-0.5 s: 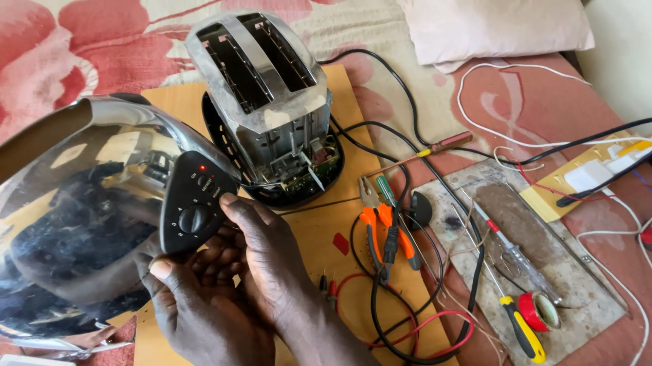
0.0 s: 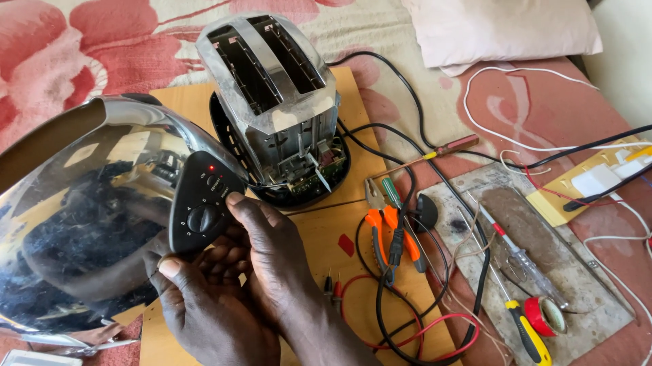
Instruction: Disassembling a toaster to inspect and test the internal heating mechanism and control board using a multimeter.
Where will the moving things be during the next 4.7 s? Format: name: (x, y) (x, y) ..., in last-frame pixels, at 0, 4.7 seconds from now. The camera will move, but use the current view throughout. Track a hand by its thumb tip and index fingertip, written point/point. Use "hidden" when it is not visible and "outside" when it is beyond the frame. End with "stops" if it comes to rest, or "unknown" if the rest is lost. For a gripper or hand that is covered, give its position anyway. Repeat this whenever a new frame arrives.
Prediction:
chrome toaster cover with black control panel: (100, 216) (76, 219)

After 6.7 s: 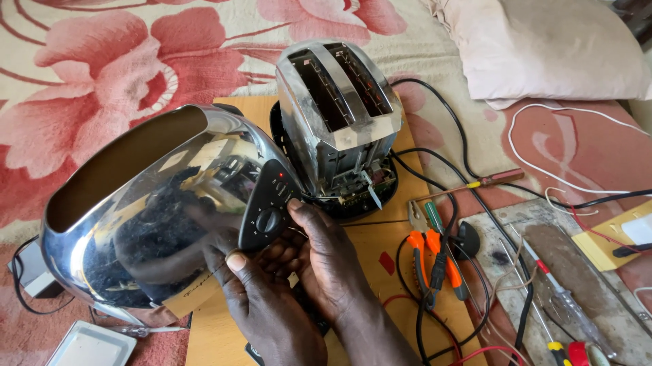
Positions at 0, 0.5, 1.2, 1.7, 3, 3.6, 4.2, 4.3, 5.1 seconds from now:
chrome toaster cover with black control panel: (163, 208) (163, 209) (164, 210) (168, 212) (167, 210) (165, 210) (202, 210) (213, 208) (237, 202)
right hand: (291, 203)/(284, 218) (288, 195)/(280, 214) (296, 207)/(287, 223) (298, 202)/(287, 224) (302, 198)/(284, 210) (331, 217)/(322, 215) (455, 215)/(443, 228) (478, 214)/(462, 226) (571, 232)/(610, 219)

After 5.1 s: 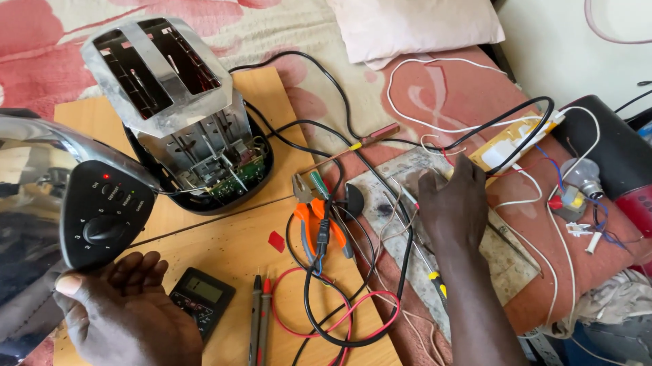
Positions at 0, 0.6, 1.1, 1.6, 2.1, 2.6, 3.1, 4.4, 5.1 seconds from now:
chrome toaster cover with black control panel: (41, 219) (41, 217) (28, 222) outside outside outside stops
left hand: (63, 280)/(89, 263) (66, 280)/(98, 264) (62, 281)/(91, 264) (58, 282)/(80, 263) (53, 282)/(43, 264) (52, 281)/(45, 261) (56, 281)/(38, 268) (60, 278)/(104, 260) (61, 275)/(118, 253)
right hand: (430, 173)/(460, 154) (424, 170)/(466, 154) (429, 169)/(466, 153) (379, 157)/(377, 161) (161, 248)/(164, 237) (158, 249)/(160, 255) (161, 246)/(164, 257) (158, 242)/(163, 253) (160, 241)/(166, 251)

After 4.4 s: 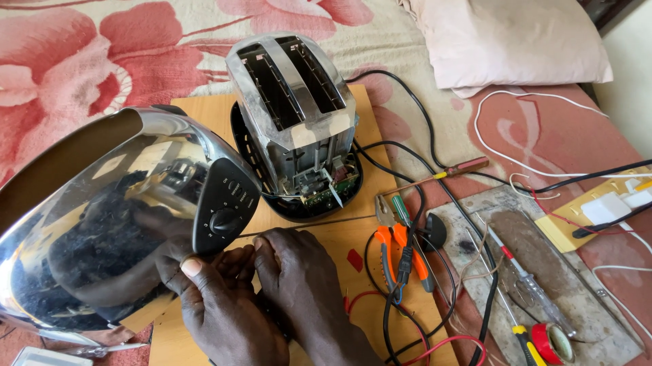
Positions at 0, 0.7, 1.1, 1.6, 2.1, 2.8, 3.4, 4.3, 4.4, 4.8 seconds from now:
chrome toaster cover with black control panel: (114, 221) (116, 220) (116, 219) (118, 219) (118, 218) (122, 232) stops
left hand: (186, 265)/(217, 254) (187, 263)/(229, 249) (188, 263)/(217, 245) (189, 262)/(229, 250) (197, 255)/(218, 238) (236, 247)/(253, 239) (261, 245)/(272, 241) (293, 214)/(293, 217) (293, 213)/(291, 214) (288, 208)/(288, 208)
right hand: (262, 244)/(261, 255) (263, 244)/(263, 252) (262, 242)/(262, 252) (265, 237)/(260, 231) (251, 248)/(246, 221) (268, 228)/(252, 248) (294, 228)/(283, 233) (302, 219)/(320, 247) stops

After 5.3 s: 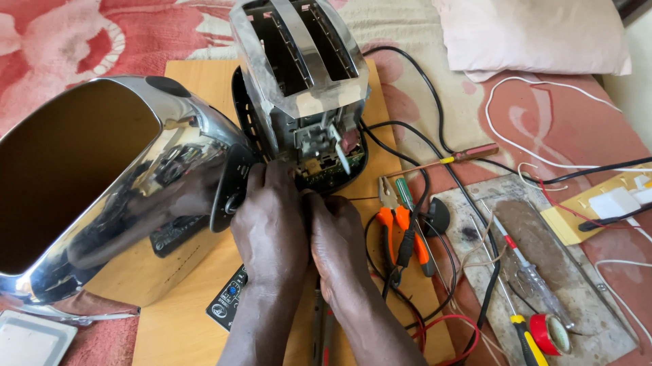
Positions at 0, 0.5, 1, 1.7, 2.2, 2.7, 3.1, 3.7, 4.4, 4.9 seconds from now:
chrome toaster cover with black control panel: (110, 195) (110, 195) (105, 192) (89, 174) (57, 160) (49, 152) (85, 132) (84, 136) (87, 133) (87, 142)
left hand: (290, 184)/(287, 180) (290, 187)/(291, 183) (235, 223)/(241, 224) (156, 236)/(153, 230) (107, 209)/(138, 205) (115, 184)/(136, 172) (88, 182)/(119, 168) (126, 180)/(131, 155) (78, 179)/(129, 157) (105, 185)/(130, 189)
right hand: (304, 198)/(324, 224) (307, 191)/(326, 223) (292, 205)/(288, 208) (282, 211)/(282, 207) (244, 225)/(248, 197) (239, 216)/(254, 184) (200, 226)/(218, 243) (205, 226)/(214, 227) (204, 222)/(232, 208) (186, 226)/(190, 182)

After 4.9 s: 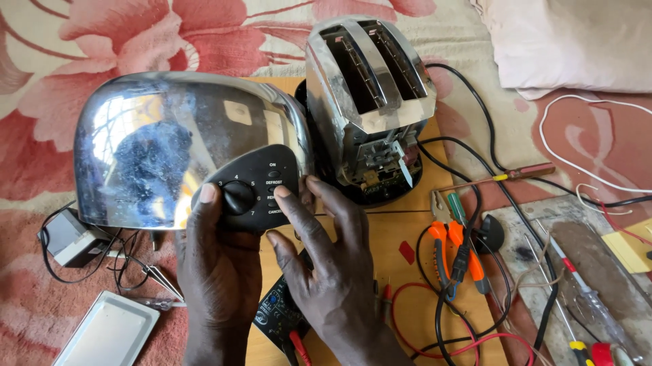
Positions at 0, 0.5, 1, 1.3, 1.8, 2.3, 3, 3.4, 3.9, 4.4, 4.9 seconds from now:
chrome toaster cover with black control panel: (192, 154) (194, 153) (196, 155) (198, 155) (196, 155) (196, 154) (201, 156) (201, 163) (201, 167) (198, 171) (198, 175)
left hand: (209, 191)/(227, 195) (216, 190)/(229, 185) (219, 189)/(236, 184) (221, 190)/(238, 186) (226, 187)/(253, 175) (231, 187)/(267, 177) (247, 189)/(277, 177) (263, 207)/(273, 175) (216, 192)/(265, 172) (219, 199)/(262, 176) (220, 204)/(254, 185)
right hand: (272, 230)/(283, 192) (281, 227)/(285, 191) (284, 228)/(285, 200) (291, 226)/(288, 199) (291, 225)/(293, 195) (299, 224)/(298, 193) (312, 218)/(323, 183) (314, 218)/(317, 186) (291, 220)/(279, 191) (273, 215)/(287, 195) (271, 216)/(288, 212)

